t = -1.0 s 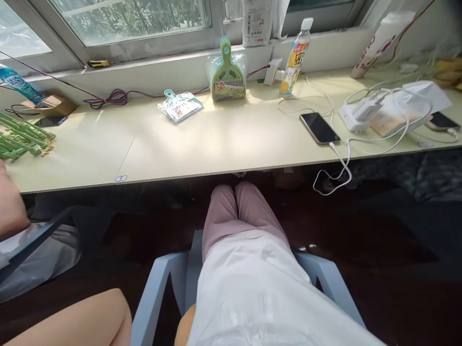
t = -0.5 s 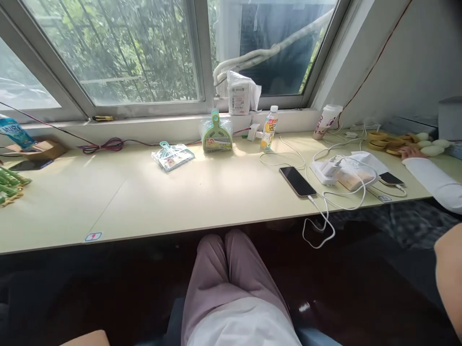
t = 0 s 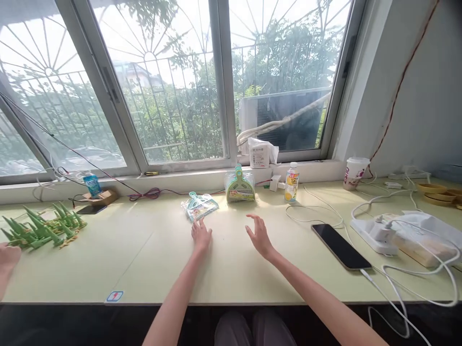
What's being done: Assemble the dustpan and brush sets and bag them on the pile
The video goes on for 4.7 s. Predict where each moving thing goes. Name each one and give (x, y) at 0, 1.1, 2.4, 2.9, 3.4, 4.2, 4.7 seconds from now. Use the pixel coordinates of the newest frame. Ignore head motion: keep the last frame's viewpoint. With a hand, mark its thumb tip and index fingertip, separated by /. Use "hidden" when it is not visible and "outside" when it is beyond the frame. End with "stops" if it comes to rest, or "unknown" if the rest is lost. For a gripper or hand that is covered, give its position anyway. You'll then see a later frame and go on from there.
teal dustpan: (200, 206) (225, 218) (241, 210) (243, 213) (239, 219) (250, 212) (243, 216)
teal hand brush with blue bristles: hidden (227, 218) (243, 211) (244, 213) (241, 218) (252, 212) (244, 215)
colorful paper label card: hidden (239, 226) (258, 219) (262, 221) (265, 222) (271, 218) (264, 219)
clear plastic bag: (201, 208) (226, 220) (244, 213) (246, 216) (237, 217) (211, 222) (221, 224)
left hand: (207, 227)/(201, 218) (214, 228)/(214, 227) (230, 217)/(236, 216) (225, 214)/(230, 213) (209, 208)/(210, 208) (188, 220)/(183, 220) (235, 215)/(236, 215)
right hand: (247, 228)/(244, 220) (246, 213)/(248, 207) (252, 215)/(254, 212) (253, 213)/(256, 211) (250, 215)/(252, 211) (260, 211)/(263, 209) (254, 213)/(256, 216)

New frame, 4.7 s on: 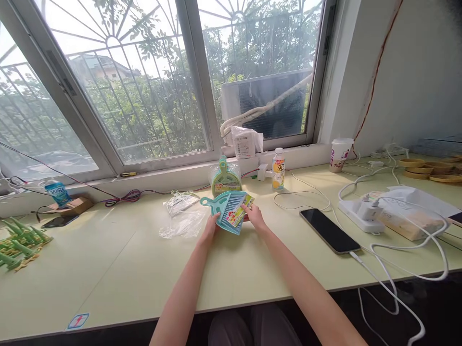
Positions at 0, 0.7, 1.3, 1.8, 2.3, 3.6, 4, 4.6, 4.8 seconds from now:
teal dustpan: (230, 210) (235, 223) (235, 227) (221, 224) (219, 226) (238, 238) (235, 241) (224, 212) (214, 210)
teal hand brush with blue bristles: (230, 209) (235, 222) (251, 220) (264, 220) (263, 222) (237, 237) (235, 239) (225, 214) (216, 211)
colorful paper label card: (240, 211) (273, 210) (270, 209) (270, 209) (270, 209) (270, 209) (270, 209) (261, 203) (241, 214)
left hand: (219, 210)/(222, 210) (224, 209)/(231, 212) (224, 211)/(229, 209) (206, 221)/(207, 219) (204, 218)/(204, 219) (231, 220)/(235, 221) (232, 223)/(231, 229) (218, 214)/(217, 213) (211, 212)/(207, 210)
right hand: (240, 205)/(242, 209) (256, 198)/(249, 207) unknown

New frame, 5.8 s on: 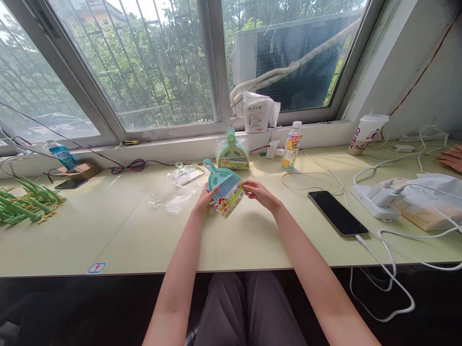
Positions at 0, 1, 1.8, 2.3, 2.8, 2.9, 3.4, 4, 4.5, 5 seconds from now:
teal dustpan: (224, 185) (229, 182) (238, 181) (234, 186) (231, 195) (229, 196) (232, 191) (230, 184) (232, 182) (235, 180)
teal hand brush with blue bristles: (225, 185) (229, 181) (238, 180) (234, 185) (230, 194) (229, 194) (232, 190) (230, 183) (232, 181) (235, 179)
colorful paper label card: (231, 201) (235, 189) (244, 185) (244, 187) (242, 194) (240, 195) (241, 191) (238, 187) (240, 185) (244, 183)
clear plastic bag: (172, 200) (172, 200) (187, 194) (191, 189) (191, 179) (198, 182) (215, 183) (221, 178) (230, 178) (235, 176)
left hand: (220, 186)/(217, 182) (228, 193)/(224, 179) (201, 198)/(213, 195) (208, 194)/(207, 189) (197, 188)/(200, 181) (202, 186)/(206, 180) (209, 185)/(213, 182) (204, 178)/(206, 173) (219, 185)/(222, 179) (227, 188)/(230, 182)
right hand: (243, 187)/(239, 188) (238, 188)/(241, 184) (246, 185)/(247, 183) (243, 187)/(243, 185) (242, 193)/(240, 191) (240, 193)/(239, 191) (242, 191)/(242, 188) (240, 186)/(241, 185) (240, 185)/(243, 182) (242, 183)/(245, 181)

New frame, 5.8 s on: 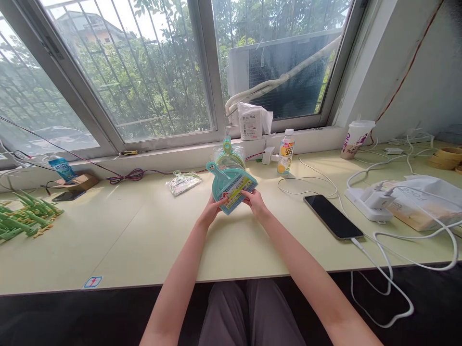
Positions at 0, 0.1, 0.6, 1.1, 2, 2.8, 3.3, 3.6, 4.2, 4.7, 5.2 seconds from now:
teal dustpan: (232, 187) (232, 188) (232, 187) (233, 186) (233, 182) (232, 185) (233, 185) (232, 186) (226, 184) (218, 183) (224, 188)
teal hand brush with blue bristles: (232, 186) (232, 187) (232, 187) (233, 185) (233, 181) (232, 184) (233, 184) (232, 185) (226, 183) (218, 183) (224, 187)
colorful paper label card: (237, 192) (237, 193) (237, 192) (237, 191) (236, 191) (235, 192) (237, 192) (237, 192) (228, 192) (222, 190) (227, 193)
clear plastic bag: (232, 187) (232, 188) (232, 188) (233, 187) (234, 186) (232, 189) (234, 189) (233, 189) (227, 188) (220, 187) (225, 190)
left hand: (228, 199)/(224, 188) (228, 199)/(225, 188) (228, 198)/(227, 189) (222, 192)/(224, 184) (223, 192)/(231, 190) (227, 196)/(228, 191) (227, 196)/(231, 191) (227, 196)/(230, 192) (217, 194)/(219, 190) (211, 193)/(213, 188) (216, 196)/(218, 193)
right hand: (241, 190)/(243, 188) (242, 189)/(242, 188) (237, 192)/(242, 187) (238, 192)/(241, 189) (240, 190)/(243, 187) (238, 192)/(241, 189) (240, 191)/(242, 188) (239, 192)/(242, 189) (241, 191)/(237, 194) (249, 192)/(243, 176) (242, 187)/(239, 186)

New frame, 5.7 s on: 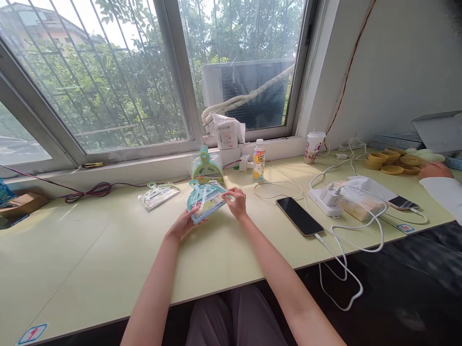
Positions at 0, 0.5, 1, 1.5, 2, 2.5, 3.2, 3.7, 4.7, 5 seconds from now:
teal dustpan: (206, 200) (208, 201) (212, 199) (216, 193) (218, 190) (213, 190) (209, 194) (207, 178) stops
teal hand brush with blue bristles: (206, 199) (208, 200) (212, 198) (216, 192) (218, 189) (213, 189) (209, 193) (207, 177) stops
colorful paper label card: (209, 207) (211, 207) (214, 206) (217, 201) (220, 198) (214, 198) (211, 203) (208, 186) stops
clear plastic bag: (207, 202) (209, 203) (213, 201) (216, 195) (218, 192) (213, 192) (209, 196) (207, 178) stops
left hand: (199, 209)/(201, 205) (203, 212)/(204, 205) (203, 203)/(190, 193) (213, 212)/(212, 204) (208, 207)/(210, 200) (198, 202)/(200, 196) (195, 207)/(195, 206) (195, 191)/(193, 190) (196, 189)/(191, 185) (194, 188)/(193, 188)
right hand: (223, 195)/(223, 196) (225, 198)/(227, 197) (228, 197)/(229, 193) (234, 198)/(235, 192) (235, 197)/(237, 192) (229, 198)/(233, 194) (228, 201)/(229, 196) (224, 187)/(224, 182) (224, 183)/(223, 179) (225, 183)/(224, 182)

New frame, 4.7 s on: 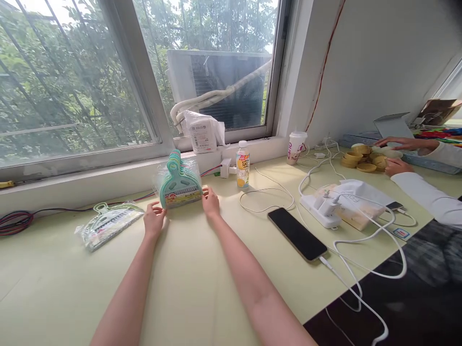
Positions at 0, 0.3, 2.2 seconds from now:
bagged pale green dustpan and brush set: (110, 224) (110, 224) (111, 260)
left hand: (166, 208)/(160, 202) (164, 206)/(162, 206) (90, 295)/(100, 282)

